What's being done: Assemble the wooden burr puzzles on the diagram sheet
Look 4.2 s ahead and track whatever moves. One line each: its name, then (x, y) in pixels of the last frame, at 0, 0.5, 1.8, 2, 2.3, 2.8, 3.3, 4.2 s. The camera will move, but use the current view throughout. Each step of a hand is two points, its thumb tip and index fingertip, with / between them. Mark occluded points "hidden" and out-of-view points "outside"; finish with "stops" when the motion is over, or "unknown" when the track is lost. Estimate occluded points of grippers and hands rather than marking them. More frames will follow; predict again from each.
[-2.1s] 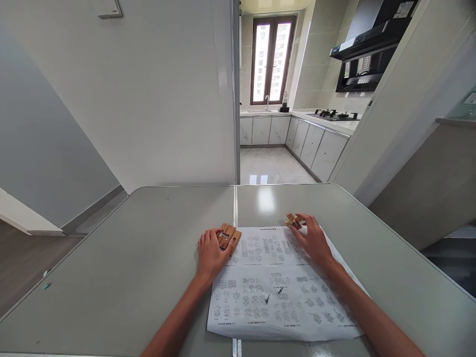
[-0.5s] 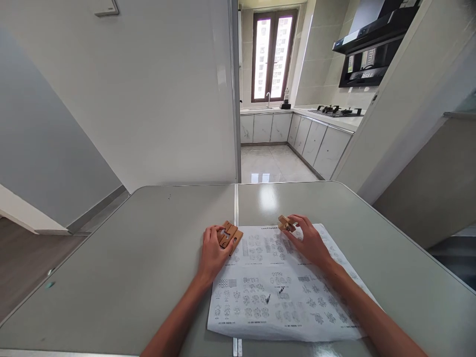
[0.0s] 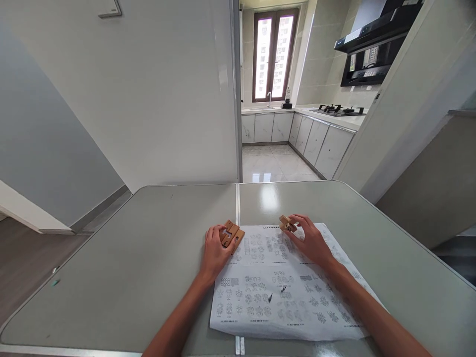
small pale notched wooden block: (286, 222) (285, 222) (284, 224) (284, 225) (283, 224) (283, 224) (283, 225) (251, 247)
small pale notched wooden block: (289, 225) (289, 225) (287, 227) (287, 228) (286, 227) (286, 228) (286, 228) (254, 243)
small pale notched wooden block: (285, 226) (284, 227) (283, 229) (282, 230) (282, 229) (281, 230) (281, 230) (247, 250)
left hand: (233, 239)/(227, 229) (233, 239)/(226, 230) (222, 236)/(224, 229) (222, 236)/(224, 230) (222, 236)/(223, 230) (223, 236)/(225, 230) (223, 236)/(225, 230) (244, 243)/(249, 248)
right hand: (288, 231)/(289, 219) (287, 231)/(288, 220) (287, 233)/(287, 221) (286, 233)/(287, 222) (286, 234)/(286, 222) (286, 234)/(286, 223) (286, 235)/(285, 223) (253, 259)/(255, 242)

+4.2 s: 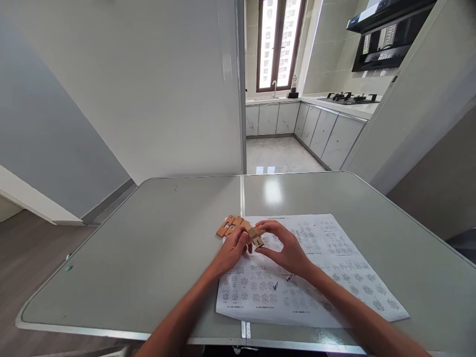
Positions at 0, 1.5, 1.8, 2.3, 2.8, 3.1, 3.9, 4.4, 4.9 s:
small pale notched wooden block: (255, 236) (254, 236) (255, 239) (255, 239) (261, 245) (270, 237) (260, 241) stops
small pale notched wooden block: (258, 232) (258, 236) (259, 238) (258, 238) (253, 241) (252, 230) (254, 231) (259, 235) (271, 240)
left hand: (248, 232)/(253, 238) (260, 249)/(256, 230) (254, 242)/(260, 237) (251, 240)/(259, 236) (257, 248)/(261, 240) (251, 239)/(253, 229) (264, 251)/(253, 226) (262, 249)/(252, 227) (255, 248)/(251, 228)
right hand: (258, 247)/(260, 231) (265, 241)/(260, 239) (265, 241)/(258, 237) (265, 241)/(258, 235) (259, 257)/(255, 232) (262, 248)/(267, 223) (266, 236)/(262, 223) (267, 236)/(264, 238) (272, 226)/(277, 240)

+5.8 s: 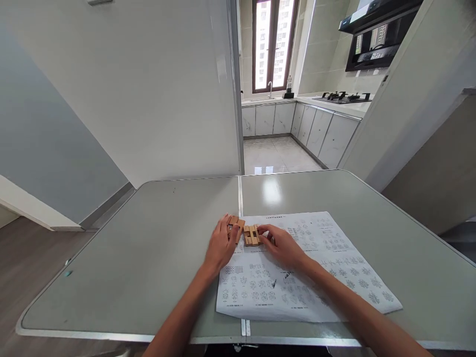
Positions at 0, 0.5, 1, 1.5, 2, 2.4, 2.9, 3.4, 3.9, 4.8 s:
left hand: (235, 226)/(233, 216) (214, 220)/(219, 219) (213, 220)/(216, 219) (213, 220)/(217, 219) (233, 228)/(233, 220) (233, 229)/(229, 217) (231, 230)/(225, 218) (230, 229)/(225, 217) (230, 229)/(224, 218) (229, 227)/(221, 218)
right hand: (261, 235)/(257, 232) (262, 236)/(258, 237) (260, 243)/(257, 246) (271, 253)/(269, 256) (287, 275)/(281, 271) (285, 276)/(280, 272) stops

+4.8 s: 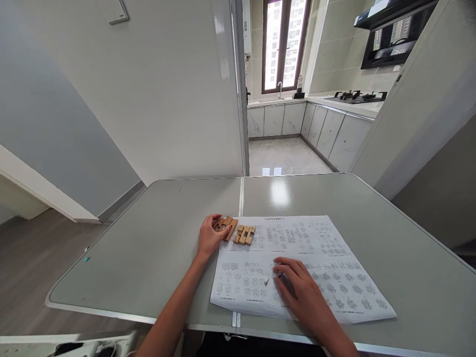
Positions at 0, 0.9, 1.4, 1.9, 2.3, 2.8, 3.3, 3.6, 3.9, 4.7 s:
flat brown wooden piece with side notch: (219, 223) (216, 223) (211, 234) (220, 260) (249, 262) (266, 264) (259, 265) (265, 263) (265, 263) (256, 263)
flat brown wooden piece with side notch: (225, 225) (223, 226) (217, 238) (224, 268) (254, 274) (273, 275) (265, 275) (270, 272) (270, 272) (264, 274)
flat brown wooden piece with closed slot: (231, 229) (229, 230) (223, 243) (230, 277) (258, 286) (277, 285) (271, 289) stops
left hand: (230, 226)/(222, 217) (230, 231)/(218, 220) (223, 246)/(213, 229) (230, 283)/(225, 252) (257, 294)/(255, 259) (280, 295)/(272, 260) (262, 287)/(262, 263) (280, 271)/(277, 246) (264, 250)/(262, 236) (255, 270)/(254, 263)
right hand: (279, 277)/(273, 274) (279, 277)/(274, 275) (279, 277)/(274, 274) (279, 277)/(274, 273) (283, 277)/(277, 268) (291, 283)/(284, 270) (284, 289)/(278, 273) (284, 287)/(277, 270) (283, 290)/(277, 272) (273, 292)/(268, 266)

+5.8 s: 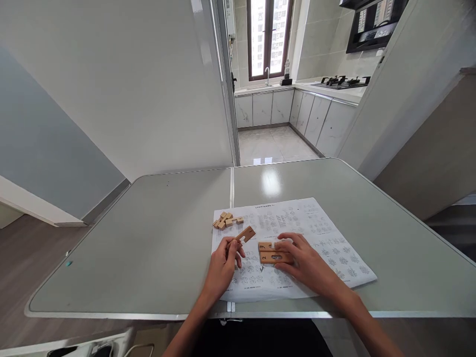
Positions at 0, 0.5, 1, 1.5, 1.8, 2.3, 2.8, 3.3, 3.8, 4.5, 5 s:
flat brown wooden piece with side notch: (244, 237) (245, 239) (244, 240) (261, 252) (260, 253) (247, 245) (249, 240) (247, 242) stops
flat brown wooden piece with side notch: (271, 246) (271, 245) (271, 245) (271, 245) (271, 245) (271, 245) (271, 245) (282, 248) (284, 254) (273, 256) (274, 256)
flat brown wooden piece with closed slot: (276, 257) (275, 261) (276, 253) (274, 243) (276, 244) (298, 242) (300, 244) (301, 243) (296, 245) (287, 247) (287, 247)
left hand: (238, 240)/(241, 248) (240, 244)/(246, 248) (237, 247)/(245, 251) (257, 257)/(261, 266) (258, 257)/(260, 264) (239, 245)/(239, 253) (245, 243)/(238, 242) (276, 251)/(273, 246) (276, 251)/(279, 261) (269, 253)/(272, 261) (272, 254)/(275, 263)
right hand: (279, 261)/(275, 251) (274, 266)/(277, 263) (273, 258)/(273, 261) (282, 241)/(269, 256) (279, 245)/(269, 239) (297, 245)/(296, 259) (298, 247)/(298, 262) (300, 248)/(293, 250) (306, 243)/(288, 252) (283, 255)/(281, 234) (284, 256)/(279, 233)

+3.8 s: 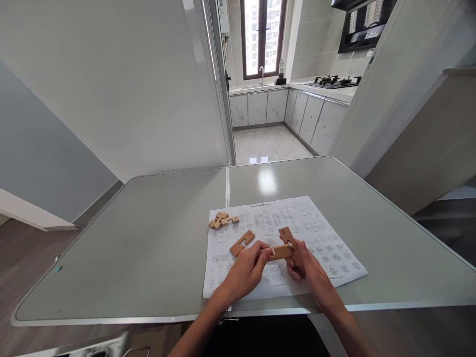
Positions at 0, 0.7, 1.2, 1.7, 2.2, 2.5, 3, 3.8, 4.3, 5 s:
flat brown wooden piece with side notch: (277, 253) (266, 255) (267, 256) (277, 258) (282, 255) (280, 254) (279, 257) (272, 268) (274, 254) (277, 257)
flat brown wooden piece with closed slot: (290, 244) (281, 246) (280, 246) (288, 247) (278, 252) (276, 250) (278, 253) (282, 267) (283, 254) (280, 258)
left hand: (270, 250)/(273, 260) (263, 252)/(267, 261) (266, 253)/(269, 262) (272, 254)/(275, 266) (275, 257)/(280, 267) (276, 259)/(281, 266) (276, 261)/(283, 268) (273, 269)/(275, 262) (247, 246)/(244, 241) (240, 244)/(235, 251)
right hand: (299, 242)/(282, 251) (277, 254)/(275, 233) (278, 255)/(273, 233) (289, 260)/(284, 230) (281, 266)/(274, 235) (282, 263)/(272, 236) (282, 266)/(272, 239) (291, 259)/(280, 239) (289, 256)/(287, 257) (288, 260)/(284, 261)

